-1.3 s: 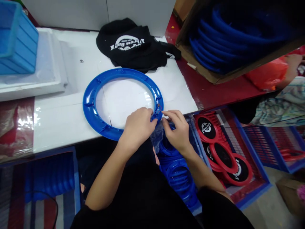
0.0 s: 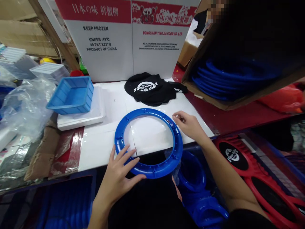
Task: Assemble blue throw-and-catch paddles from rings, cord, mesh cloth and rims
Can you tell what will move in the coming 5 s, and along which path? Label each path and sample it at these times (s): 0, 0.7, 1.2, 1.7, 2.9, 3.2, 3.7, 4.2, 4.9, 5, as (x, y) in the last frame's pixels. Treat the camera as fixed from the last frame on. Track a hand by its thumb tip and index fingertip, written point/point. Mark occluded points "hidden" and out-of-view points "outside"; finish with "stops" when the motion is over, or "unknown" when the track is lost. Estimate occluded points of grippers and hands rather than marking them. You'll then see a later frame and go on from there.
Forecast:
blue plastic ring: (148, 143) (145, 135) (150, 140) (150, 140) (150, 136) (150, 136) (148, 139) (149, 141) (147, 137) (148, 138)
black Throw Ball mesh cloth: (148, 87) (151, 86) (152, 87) hidden (160, 121) (153, 128) (149, 131) stops
left hand: (142, 171)/(140, 159) (170, 156)/(163, 153) (138, 99)/(138, 97) (138, 113)/(140, 110) (151, 109)/(150, 110) (149, 116)/(148, 115) (138, 118)/(142, 115) (145, 126)/(143, 122) (145, 115)/(148, 113) (144, 114)/(148, 111)
right hand: (173, 117)/(173, 119) (161, 85)/(159, 86) (162, 80)/(167, 83) unknown

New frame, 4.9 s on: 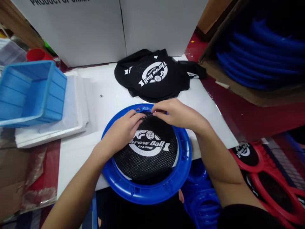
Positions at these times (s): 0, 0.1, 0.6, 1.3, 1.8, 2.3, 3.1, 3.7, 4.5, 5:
black Throw Ball mesh cloth: (147, 145) (147, 145) (146, 143) (148, 144) (150, 145) (148, 142) (149, 141) (149, 140) (147, 142) (147, 152)
left hand: (142, 121)/(147, 117) (141, 120)/(146, 114) (138, 123)/(147, 112) (144, 138)/(147, 115) (141, 130)/(143, 114) (134, 121)/(140, 115) (136, 119)/(146, 111) (137, 118)/(145, 110) (141, 170)/(145, 167) (143, 184)/(152, 175)
right hand: (154, 114)/(152, 117) (155, 112)/(153, 116) (154, 110)/(154, 113) (153, 110)/(153, 113) (151, 111)/(150, 114) (155, 110)/(152, 112) (155, 108)/(152, 110) (156, 109)/(152, 110) (164, 190)/(155, 188) (155, 181)/(150, 181)

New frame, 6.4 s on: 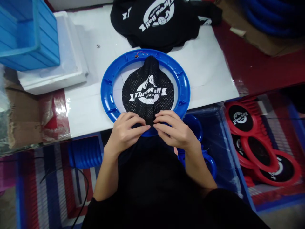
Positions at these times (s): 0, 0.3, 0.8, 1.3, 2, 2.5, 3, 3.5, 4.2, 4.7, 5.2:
blue plastic ring: (145, 92) (146, 94) (146, 92) (146, 89) (146, 101) (149, 106) (148, 104) (149, 105) (149, 106) (150, 108) (150, 108)
black Throw Ball mesh cloth: (148, 93) (148, 94) (149, 92) (149, 92) (149, 97) (150, 105) (151, 102) (150, 102) (144, 102) stops
left hand: (144, 127)/(150, 128) (144, 127)/(150, 128) (142, 124)/(151, 127) (146, 125)/(148, 127) (133, 101)/(124, 100) (124, 102)/(123, 106) (133, 94)/(130, 95) (129, 96)/(130, 85) (114, 88)/(117, 90) (112, 90)/(114, 89) (112, 91)/(114, 90)
right hand: (158, 129)/(153, 129) (158, 129)/(152, 129) (157, 129)/(152, 130) (157, 127)/(156, 132) (151, 145)/(145, 143) (129, 90)/(124, 93) (129, 90)/(126, 92) (126, 85)/(137, 92) (115, 81)/(117, 83) (110, 84)/(118, 85) (111, 84)/(122, 81)

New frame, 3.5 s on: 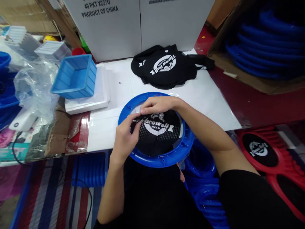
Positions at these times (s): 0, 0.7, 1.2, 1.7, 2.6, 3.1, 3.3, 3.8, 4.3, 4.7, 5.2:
blue plastic ring: (156, 130) (155, 130) (156, 132) (157, 132) (158, 132) (149, 128) (147, 126) (147, 126) (144, 127) (143, 129) (148, 120)
black Throw Ball mesh cloth: (156, 128) (152, 126) (151, 126) (151, 126) (151, 126) (147, 123) (148, 122) (145, 119) (144, 123) (145, 124) (150, 118)
left hand: (140, 122)/(142, 114) (129, 113)/(131, 115) (127, 115)/(128, 114) (126, 115)/(129, 115) (125, 113)/(127, 113) (125, 108)/(128, 107) (142, 120)/(144, 117) (159, 138)/(157, 137) (162, 143)/(161, 142) (161, 148)/(166, 145) (160, 148)/(168, 147)
right hand: (139, 114)/(147, 118) (130, 109)/(132, 109) (126, 110)/(132, 111) (127, 110)/(135, 108) (127, 108)/(136, 107) (145, 99)/(143, 99) (167, 118)/(164, 116) (171, 129)/(165, 116) (164, 138)/(162, 139) (168, 142)/(165, 144) (172, 142)/(169, 145)

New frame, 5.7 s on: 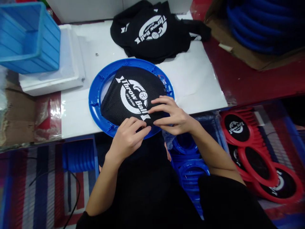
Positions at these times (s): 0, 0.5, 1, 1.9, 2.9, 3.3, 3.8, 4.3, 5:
blue plastic ring: (132, 99) (133, 100) (133, 99) (137, 117) (139, 117) stops
black Throw Ball mesh cloth: (134, 97) (134, 97) (134, 97) (138, 112) (141, 111) stops
left hand: (144, 130)/(151, 129) (144, 128)/(151, 129) (145, 130)/(150, 129) (126, 88)/(125, 87) (127, 83)/(127, 86) (124, 81)/(124, 85) (124, 79)/(124, 85) (124, 79)/(125, 85) (127, 80)/(131, 82)
right hand: (157, 124)/(154, 127) (158, 124)/(155, 127) (159, 123)/(154, 126) (144, 96)/(144, 88) (143, 75)/(149, 81) (143, 76)/(148, 80) (152, 82)/(154, 85) (154, 80)/(155, 83) (152, 78)/(150, 81)

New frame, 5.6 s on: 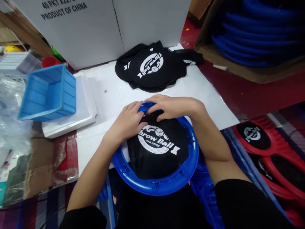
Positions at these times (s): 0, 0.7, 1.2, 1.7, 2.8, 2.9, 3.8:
left hand: (146, 123)/(145, 115) (139, 109)/(139, 112) (139, 111)/(138, 114) (143, 110)/(143, 111) (141, 109)/(140, 111) (141, 110)/(141, 111) (134, 128)/(132, 130)
right hand: (158, 121)/(146, 118) (153, 108)/(154, 110) (152, 108)/(153, 111) (146, 110)/(146, 112) (145, 110)/(146, 109) stops

